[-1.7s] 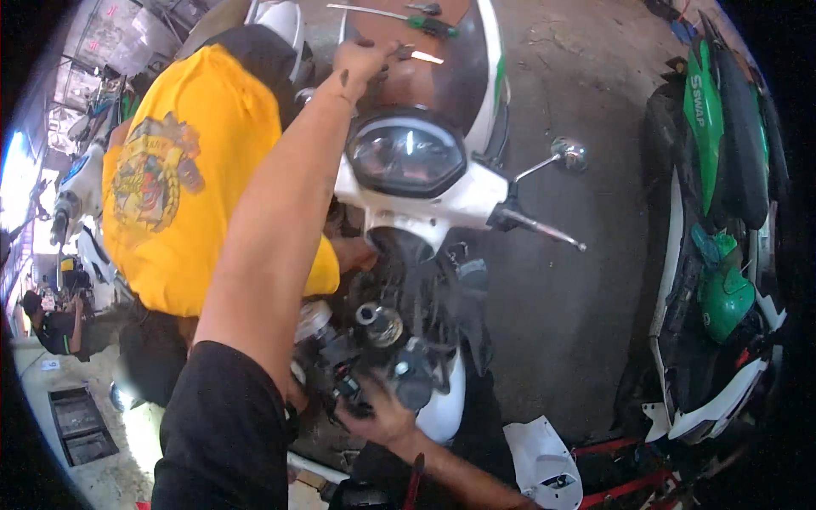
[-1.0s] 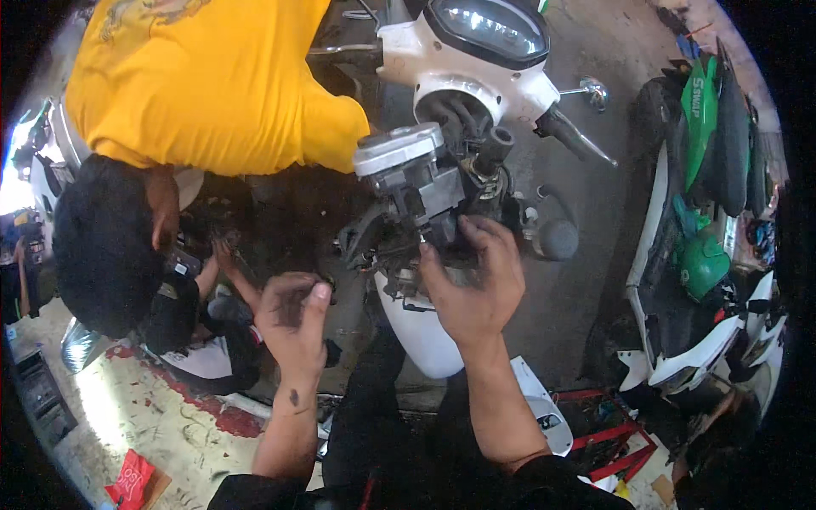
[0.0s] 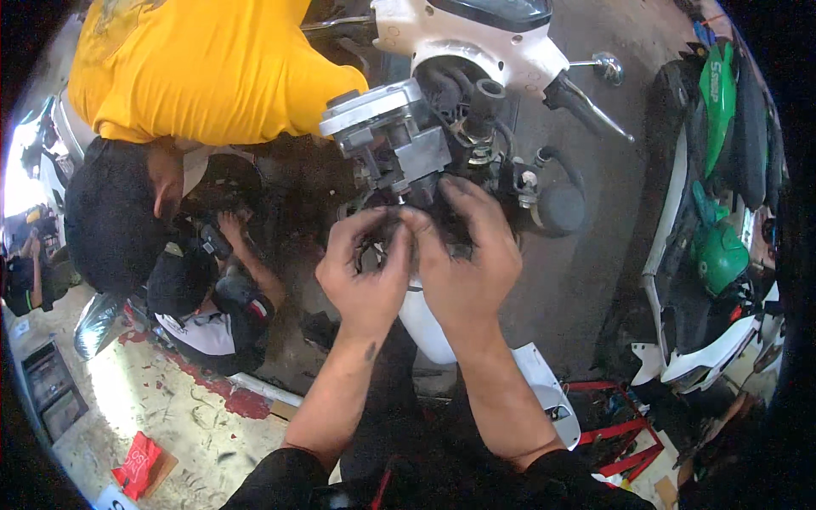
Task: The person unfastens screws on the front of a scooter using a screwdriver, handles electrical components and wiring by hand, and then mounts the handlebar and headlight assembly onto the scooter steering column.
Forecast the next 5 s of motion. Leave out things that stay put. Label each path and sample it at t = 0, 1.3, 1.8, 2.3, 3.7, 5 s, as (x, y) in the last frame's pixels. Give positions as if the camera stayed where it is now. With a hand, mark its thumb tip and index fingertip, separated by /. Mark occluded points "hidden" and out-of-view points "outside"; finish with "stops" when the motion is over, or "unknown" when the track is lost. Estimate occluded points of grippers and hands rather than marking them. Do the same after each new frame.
long green-handled screwdriver: outside outside outside outside (656, 70) (443, 292)
left hand: (402, 224)/(382, 210) (400, 191)/(376, 170) (425, 217)/(398, 198) (380, 367)/(371, 356) (423, 351)/(413, 349) (429, 231)/(408, 197)
right hand: (422, 211)/(450, 188) (440, 204)/(469, 180) (477, 192)/(500, 157) (464, 283)/(490, 263) (647, 175)/(641, 157) (468, 367)/(471, 352)

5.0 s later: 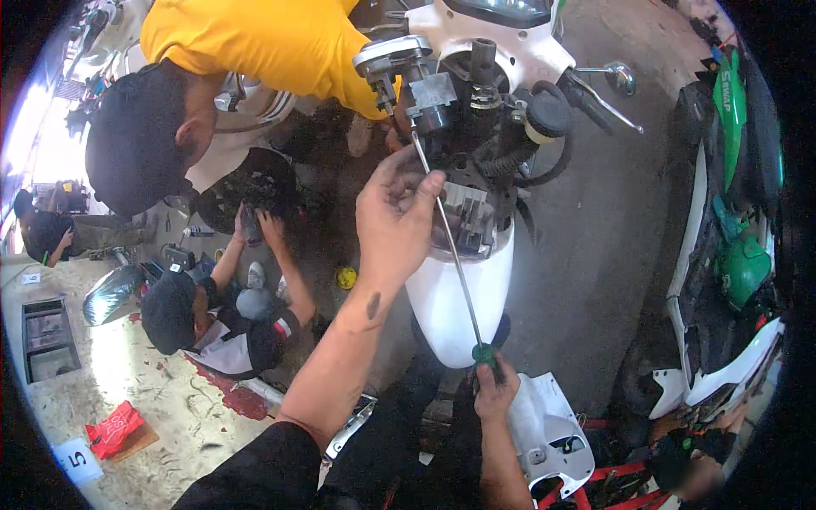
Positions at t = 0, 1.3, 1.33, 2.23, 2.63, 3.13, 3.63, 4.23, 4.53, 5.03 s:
long green-handled screwdriver: (456, 261) (450, 262) (453, 263) (432, 259) (429, 261) (426, 257) (420, 258) (429, 254) (434, 247) (429, 252)
left hand: (441, 175)/(425, 149) (491, 362)/(483, 335) (495, 363)/(487, 334) (487, 367)/(488, 334) (479, 369)/(482, 320) (477, 370)/(477, 338) (475, 357)/(463, 329) (488, 370)/(486, 325) (493, 361)/(487, 327) (480, 359)/(480, 333)
right hand: (480, 362)/(484, 349) (497, 383)/(490, 369) (497, 382)/(489, 369) (486, 365)/(467, 366) (485, 367)/(473, 362) (484, 371)/(463, 370) (472, 393)/(488, 371) (486, 366)/(465, 365) (497, 364)/(484, 357) (480, 381)/(477, 368)

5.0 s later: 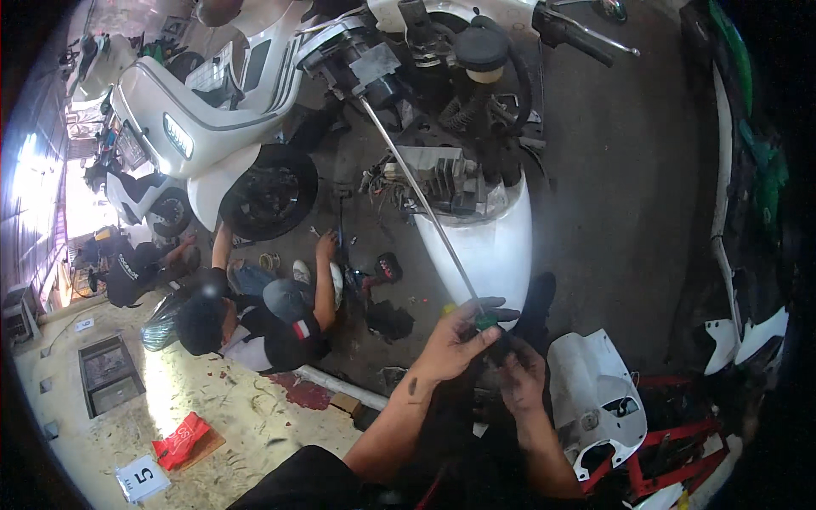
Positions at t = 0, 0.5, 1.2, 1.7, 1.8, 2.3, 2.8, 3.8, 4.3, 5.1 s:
long green-handled screwdriver: (436, 223) (429, 228) (510, 272) (495, 252) (495, 248) (506, 297) (505, 295) (450, 257) (522, 335) (479, 301)
left hand: (500, 329)/(501, 301) (504, 326)/(500, 287) (532, 282)/(528, 260) (350, 151)/(336, 149) (373, 170)/(361, 167) (483, 253)/(465, 236) (493, 254)/(467, 231) (438, 195)/(396, 171) (532, 314)/(522, 302) (464, 268)/(456, 252)
right hand: (510, 351)/(506, 337) (504, 325)/(484, 328) (568, 364)/(566, 346) (587, 332)/(581, 317) (586, 324)/(581, 308) (584, 361)/(576, 350) (573, 383)/(571, 370) (497, 402)/(509, 358) (560, 406)/(564, 393) (498, 342)/(512, 324)

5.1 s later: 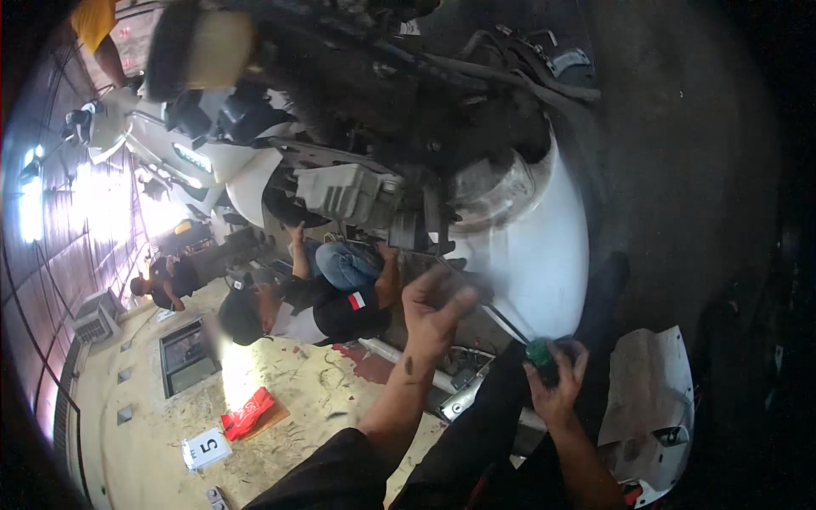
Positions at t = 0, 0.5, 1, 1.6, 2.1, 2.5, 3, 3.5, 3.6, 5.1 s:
long green-handled screwdriver: (500, 319) (502, 299) (501, 298) (474, 269) (484, 267) (488, 248) (531, 255) (532, 270) (523, 289) (481, 277)
white scooter front fender: (533, 261) (533, 261) (496, 266) (456, 260) (470, 263) (475, 260) (481, 267) (491, 264) (487, 264) (469, 256)
left hand: (468, 286)/(462, 261) (465, 306)/(459, 291) (444, 288)/(459, 277) (404, 259)/(412, 248) (409, 256)/(424, 245) (419, 260)/(430, 253) (429, 265)/(436, 259) (431, 262)/(443, 257) (425, 262)/(436, 258) (426, 277)/(433, 266)
right hand: (529, 361)/(548, 341) (529, 352)/(549, 333) (526, 348)/(540, 329) (545, 338)/(553, 316) (531, 325)/(541, 304) (553, 325)/(562, 302) (580, 323)/(601, 298) (592, 377)/(605, 352) (582, 392)/(592, 370) (557, 385)/(562, 360)

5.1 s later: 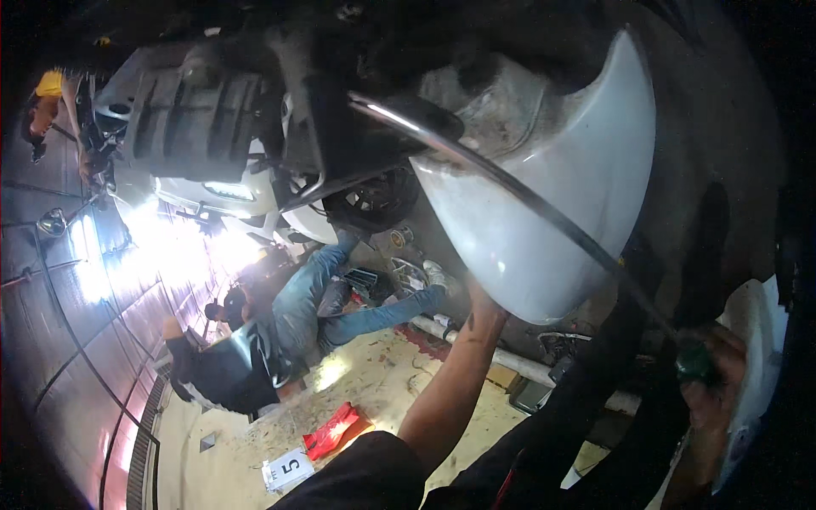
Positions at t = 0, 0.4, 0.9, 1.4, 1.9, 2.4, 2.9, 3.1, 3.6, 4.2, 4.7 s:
long green-handled screwdriver: (567, 227) (615, 210) (641, 195) (563, 241) (559, 223) (572, 254) (591, 276) hidden hidden hidden (598, 256)
white scooter front fender: (548, 210) (558, 209) (542, 190) stops
left hand: (498, 247)/(506, 232) (487, 246)/(490, 233) (339, 199)/(296, 151) (344, 187)/(284, 178) (363, 166)/(307, 163) (359, 187)/(316, 171) (392, 215)/(353, 194) (418, 251)/(388, 223) (386, 245)/(354, 230) (492, 200)/(495, 174) (520, 185)/(521, 186)
right hand: (694, 380)/(694, 335) (740, 390)/(747, 328) unknown

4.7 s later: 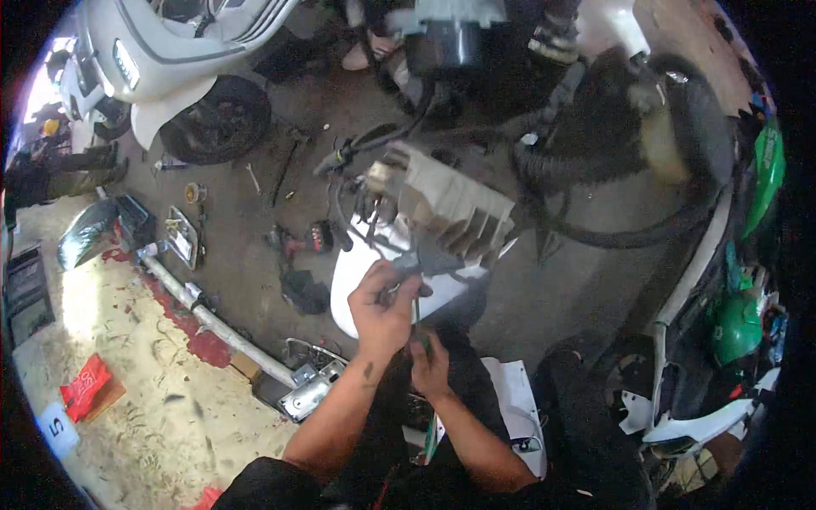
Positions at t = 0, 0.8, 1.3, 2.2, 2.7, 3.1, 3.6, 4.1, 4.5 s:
long green-handled screwdriver: (417, 319) (479, 304) (499, 251) (494, 223) (503, 204) (479, 223) (466, 255) (456, 245) (474, 245)
white scooter front fender: (363, 274) (363, 274) (387, 282) (415, 272) (414, 273) (424, 257) (416, 243) (412, 247) (407, 245)
left hand: (414, 275)/(414, 276) (439, 282)/(432, 251) (417, 291)/(416, 237) (445, 257)/(413, 218) (443, 260)/(410, 219) (439, 256)/(406, 217) (432, 253)/(395, 211) (429, 256)/(392, 215) (431, 262)/(385, 212)
right hand: (412, 341)/(415, 337) (469, 363)/(473, 346) (462, 356)/(464, 330) (498, 295)/(504, 272) (504, 281)/(514, 255) (493, 299)/(500, 275) (488, 315)/(491, 289) (475, 303)/(478, 274) (500, 311)/(504, 280)

